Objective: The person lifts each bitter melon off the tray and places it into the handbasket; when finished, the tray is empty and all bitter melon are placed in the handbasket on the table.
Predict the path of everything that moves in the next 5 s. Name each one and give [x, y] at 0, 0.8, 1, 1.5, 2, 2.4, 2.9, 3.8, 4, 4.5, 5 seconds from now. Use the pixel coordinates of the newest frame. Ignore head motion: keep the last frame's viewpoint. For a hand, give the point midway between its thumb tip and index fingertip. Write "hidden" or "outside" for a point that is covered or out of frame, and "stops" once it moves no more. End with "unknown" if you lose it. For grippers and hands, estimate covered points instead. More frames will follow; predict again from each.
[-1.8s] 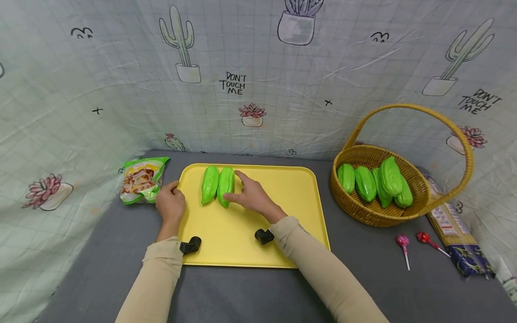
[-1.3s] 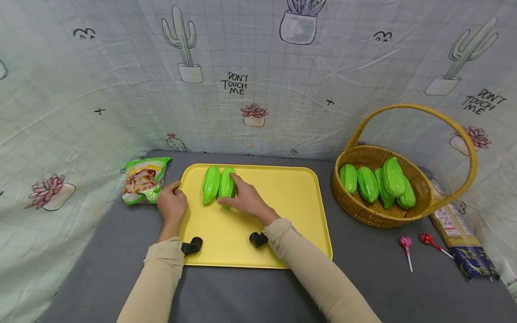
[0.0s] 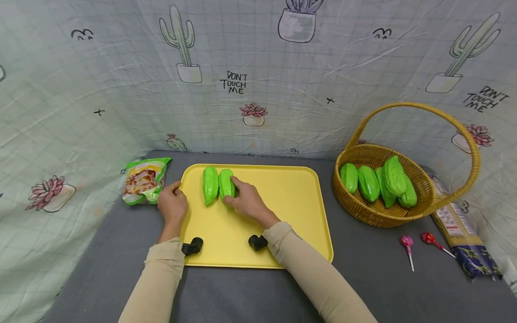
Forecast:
green bitter melon: [226, 186] [234, 178] [234, 176] [238, 171] [245, 167] [253, 165] [264, 167] [296, 167] [304, 166] [328, 165] [355, 166]
right hand: [226, 186] [234, 179] [235, 177] [239, 173] [247, 170] [255, 169] [267, 171] [299, 172] [307, 171] [332, 169] [358, 168]

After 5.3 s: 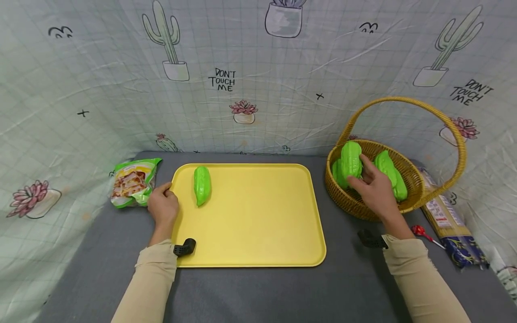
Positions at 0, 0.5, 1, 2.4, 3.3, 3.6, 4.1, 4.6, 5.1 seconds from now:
green bitter melon: [351, 163] [359, 165] [362, 167] [364, 169] [352, 169] stops
right hand: [355, 164] [361, 165] [364, 166] [367, 168] [368, 162] [361, 161] [348, 160] [324, 160] [297, 162]

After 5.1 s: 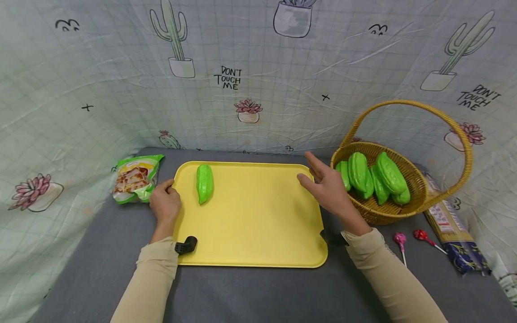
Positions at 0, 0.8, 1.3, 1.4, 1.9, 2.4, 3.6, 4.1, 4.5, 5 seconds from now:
green bitter melon: [204, 183] [204, 183] [204, 183] [204, 183] [204, 183] [204, 183] [203, 182] [203, 180] [204, 177] [208, 170]
right hand: [301, 163] [268, 166] [246, 172] [242, 174] [222, 180] [209, 183] [198, 181] [199, 180] [201, 177] [206, 171]

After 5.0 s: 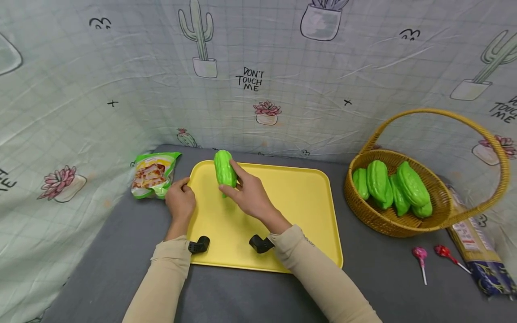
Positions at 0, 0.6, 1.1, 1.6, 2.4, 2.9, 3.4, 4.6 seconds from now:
green bitter melon: [225, 170] [248, 161] [268, 160] [290, 160] [322, 161] [342, 163] [361, 165] [366, 173]
right hand: [224, 172] [248, 163] [268, 161] [291, 161] [322, 160] [344, 163] [363, 163] [366, 170]

